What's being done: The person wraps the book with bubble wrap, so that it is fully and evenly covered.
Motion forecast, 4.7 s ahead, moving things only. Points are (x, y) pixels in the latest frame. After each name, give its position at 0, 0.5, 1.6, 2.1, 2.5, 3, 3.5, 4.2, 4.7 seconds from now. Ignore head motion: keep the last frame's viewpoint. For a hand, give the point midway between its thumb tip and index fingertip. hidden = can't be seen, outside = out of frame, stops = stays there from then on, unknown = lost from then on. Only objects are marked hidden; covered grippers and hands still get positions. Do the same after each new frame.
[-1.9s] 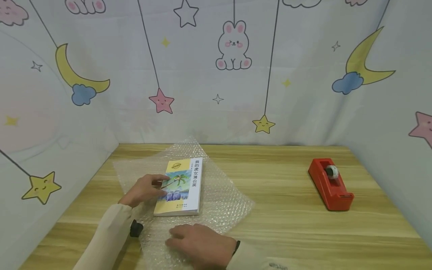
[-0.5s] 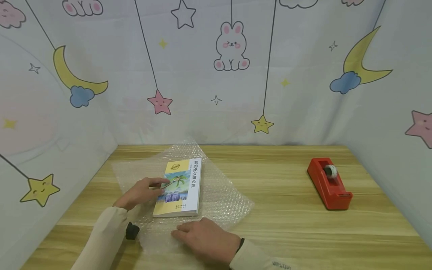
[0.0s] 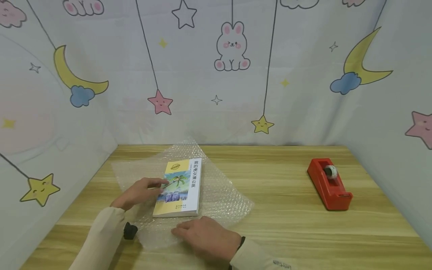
clear bubble wrap sheet: (183, 197) (182, 193) (182, 186) stops
left hand: (164, 186) (162, 188) (153, 176) unknown
right hand: (180, 234) (182, 230) (182, 197) (185, 191) (189, 191) (190, 191) (191, 190) (188, 189) (188, 199)

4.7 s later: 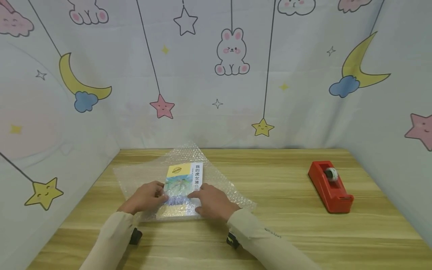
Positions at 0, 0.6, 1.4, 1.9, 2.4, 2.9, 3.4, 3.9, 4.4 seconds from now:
left hand: (162, 199) (161, 197) (163, 197) (162, 193) (157, 183) (164, 171) (166, 158) (168, 155) (166, 155)

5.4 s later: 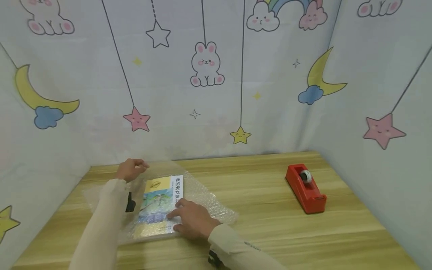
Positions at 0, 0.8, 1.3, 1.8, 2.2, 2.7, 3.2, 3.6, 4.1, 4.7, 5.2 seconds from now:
left hand: (145, 166) (144, 174) (144, 181) (143, 187) (144, 191) (143, 194) (144, 195) (142, 195) (132, 191) (124, 177) (134, 172)
right hand: (168, 221) (168, 222) (168, 222) (168, 222) (167, 221) (167, 216) stops

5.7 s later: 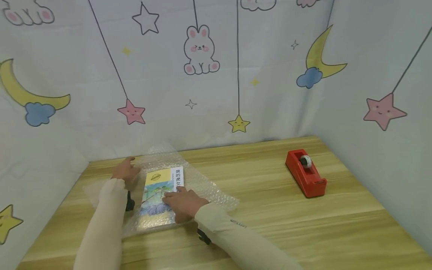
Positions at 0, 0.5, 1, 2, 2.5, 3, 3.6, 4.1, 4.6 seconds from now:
left hand: (135, 163) (144, 164) (143, 183) (134, 180) (111, 171) (89, 174) (87, 181) (110, 185) (116, 186)

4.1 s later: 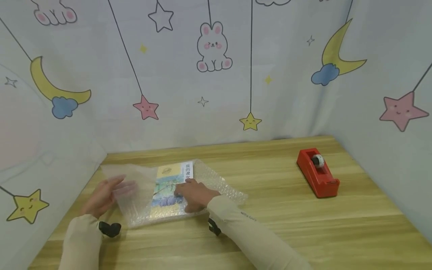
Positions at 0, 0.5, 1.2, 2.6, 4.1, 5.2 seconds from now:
clear bubble wrap sheet: (173, 191) (174, 191) (176, 190) (185, 190) stops
left hand: (125, 176) (130, 178) (136, 168) (155, 193) (160, 195) (160, 195)
right hand: (178, 200) (178, 201) (178, 201) (178, 202) (195, 192) (230, 188)

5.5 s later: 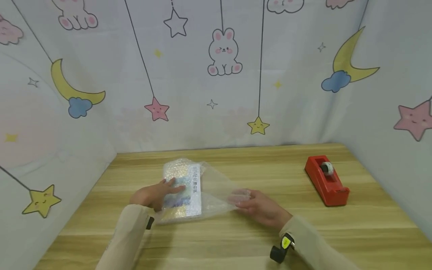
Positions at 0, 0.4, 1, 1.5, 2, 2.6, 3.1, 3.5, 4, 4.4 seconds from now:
clear bubble wrap sheet: (193, 191) (191, 192) (186, 191) (181, 191) stops
right hand: (231, 196) (212, 201) (200, 195) (189, 198) (180, 203) (178, 210) (177, 213) (181, 217) (252, 200) (290, 190)

